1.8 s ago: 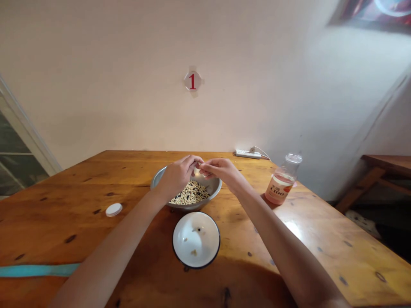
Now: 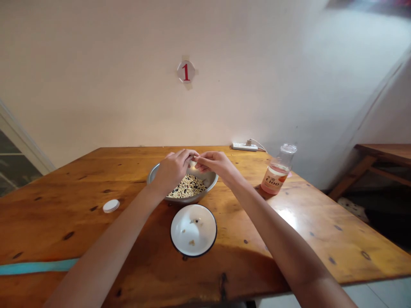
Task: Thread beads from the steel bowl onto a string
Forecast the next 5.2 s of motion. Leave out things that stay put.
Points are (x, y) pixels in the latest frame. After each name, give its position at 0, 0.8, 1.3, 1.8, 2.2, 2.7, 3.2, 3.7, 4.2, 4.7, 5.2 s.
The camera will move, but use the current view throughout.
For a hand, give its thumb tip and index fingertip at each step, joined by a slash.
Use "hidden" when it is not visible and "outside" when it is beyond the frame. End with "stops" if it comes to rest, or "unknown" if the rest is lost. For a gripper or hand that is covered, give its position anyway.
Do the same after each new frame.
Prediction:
thin string: hidden hidden hidden hidden (188, 158) (188, 157) (188, 155) (187, 154) (180, 149) hidden hidden
pale yellow bead: hidden hidden hidden hidden hidden hidden hidden (194, 159) (192, 220) (181, 232) (181, 232)
left hand: (191, 158)/(197, 156) (191, 159)/(197, 152) (191, 155)/(194, 157) (190, 158)/(193, 159) (186, 151)/(186, 152) (192, 159)/(193, 159) (190, 158)/(191, 158) (182, 151)/(183, 152) (170, 142)/(172, 145) (177, 147)/(177, 149) (188, 154)/(189, 156)
right hand: (193, 158)/(195, 163) (196, 158)/(194, 161) (194, 161)/(192, 163) (193, 160)/(190, 162) (195, 158)/(193, 160) (193, 161)/(194, 164) (192, 160)/(194, 164) (195, 158)/(196, 163) (197, 217)/(197, 222) (200, 195)/(200, 201) (193, 159)/(191, 159)

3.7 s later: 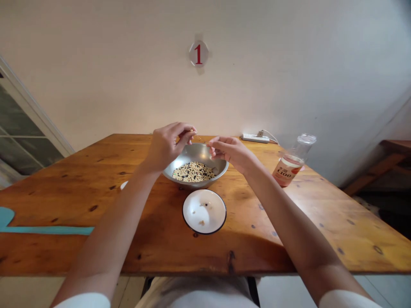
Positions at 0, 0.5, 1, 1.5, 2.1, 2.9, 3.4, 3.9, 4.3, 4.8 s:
thin string: (201, 139) (194, 133) hidden hidden (209, 137) hidden hidden hidden hidden (201, 145)
pale yellow bead: (207, 144) (204, 201) (194, 211) stops
pale yellow bead: hidden hidden hidden hidden hidden (206, 140) (207, 142) (206, 141) (203, 146) (201, 150)
left hand: (197, 134)/(196, 136) (185, 124)/(186, 128) (192, 130)/(191, 133) (203, 138)/(203, 140) (202, 137)/(205, 135) (204, 142)/(210, 137) (205, 145)/(212, 139) (203, 142)/(211, 137) (204, 142)/(204, 145) (200, 142)/(199, 145)
right hand: (209, 143)/(209, 148) (209, 199)/(208, 204) (212, 179)/(212, 185) (207, 143)/(204, 144) (208, 142)/(210, 149) (208, 142)/(210, 147) (207, 144)/(211, 149) (208, 143)/(208, 148) (205, 146)/(202, 150) (203, 148)/(201, 153)

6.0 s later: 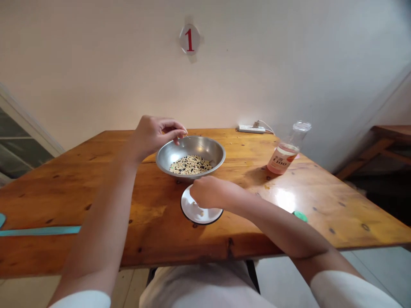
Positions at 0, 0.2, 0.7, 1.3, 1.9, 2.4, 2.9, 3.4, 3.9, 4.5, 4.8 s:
pale yellow bead: (197, 202) (197, 213) stops
left hand: (186, 133)/(185, 136) (186, 137)/(185, 140) (196, 134)/(195, 137) (197, 132)/(199, 126) (201, 137)/(205, 130) (199, 133)/(205, 129) (203, 136)/(206, 114) (201, 139)/(209, 121) stops
right hand: (202, 198)/(204, 207) (197, 180)/(196, 182) (196, 136)/(196, 139) (202, 129)/(206, 138) (201, 130)/(206, 139) (203, 129)/(207, 138) (203, 129)/(208, 138) (203, 133)/(208, 139) (203, 135)/(207, 140) stops

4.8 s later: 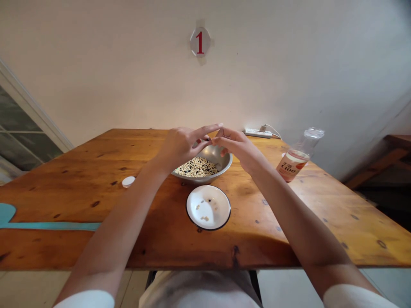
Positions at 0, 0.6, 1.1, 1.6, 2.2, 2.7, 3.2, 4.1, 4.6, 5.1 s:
black bead: (211, 139) (208, 137) (205, 134) (207, 129) (222, 125) (215, 129) (213, 132) (208, 186) (205, 210) (203, 200)
left hand: (208, 142)/(219, 125) (207, 139)/(213, 123) (204, 138)/(213, 123) (205, 133)/(214, 115) (211, 125)/(216, 123) (215, 130)/(218, 129) (212, 131)/(215, 133) (177, 102)/(179, 107) (175, 99)/(178, 103) (198, 114)/(201, 117)
right hand: (212, 140)/(216, 145) (208, 137)/(210, 142) (206, 138)/(207, 144) (211, 134)/(210, 141) (222, 128)/(220, 142) (216, 132)/(215, 143) (212, 134)/(211, 143) (204, 178)/(202, 180) (208, 206)/(203, 210) (216, 129)/(213, 131)

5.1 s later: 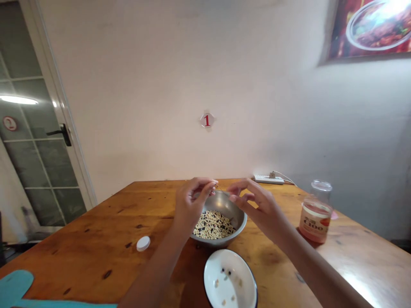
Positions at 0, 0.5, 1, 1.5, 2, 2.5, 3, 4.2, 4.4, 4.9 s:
left hand: (214, 183)/(215, 184) (223, 192)/(218, 175) (226, 194)/(216, 166) (225, 196)/(226, 175) (225, 198)/(240, 185) (224, 191)/(225, 193) (223, 193)/(224, 194) (218, 188)/(218, 190) (223, 191)/(222, 191) (216, 235)/(214, 227)
right hand: (229, 196)/(226, 196) (234, 192)/(236, 205) (234, 199)/(237, 210) (232, 199)/(235, 209) (229, 198)/(228, 204) (230, 193)/(230, 201) (227, 195)/(224, 197) (229, 198)/(224, 199) (229, 195)/(229, 201) (232, 191)/(232, 198)

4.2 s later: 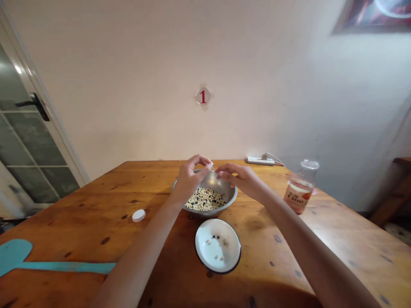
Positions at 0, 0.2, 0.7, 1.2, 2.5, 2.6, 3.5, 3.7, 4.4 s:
left hand: (211, 164)/(210, 166) (215, 167)/(214, 167) (207, 208)/(206, 202) (208, 208)/(208, 205) (212, 173)/(209, 172) stops
right hand: (221, 174)/(216, 175) (221, 171)/(221, 177) (225, 167)/(224, 174) (222, 169)/(222, 176) (220, 174)/(225, 183) (219, 175)/(224, 183) (219, 177)/(225, 183) (219, 177)/(225, 183) (218, 179)/(222, 185)

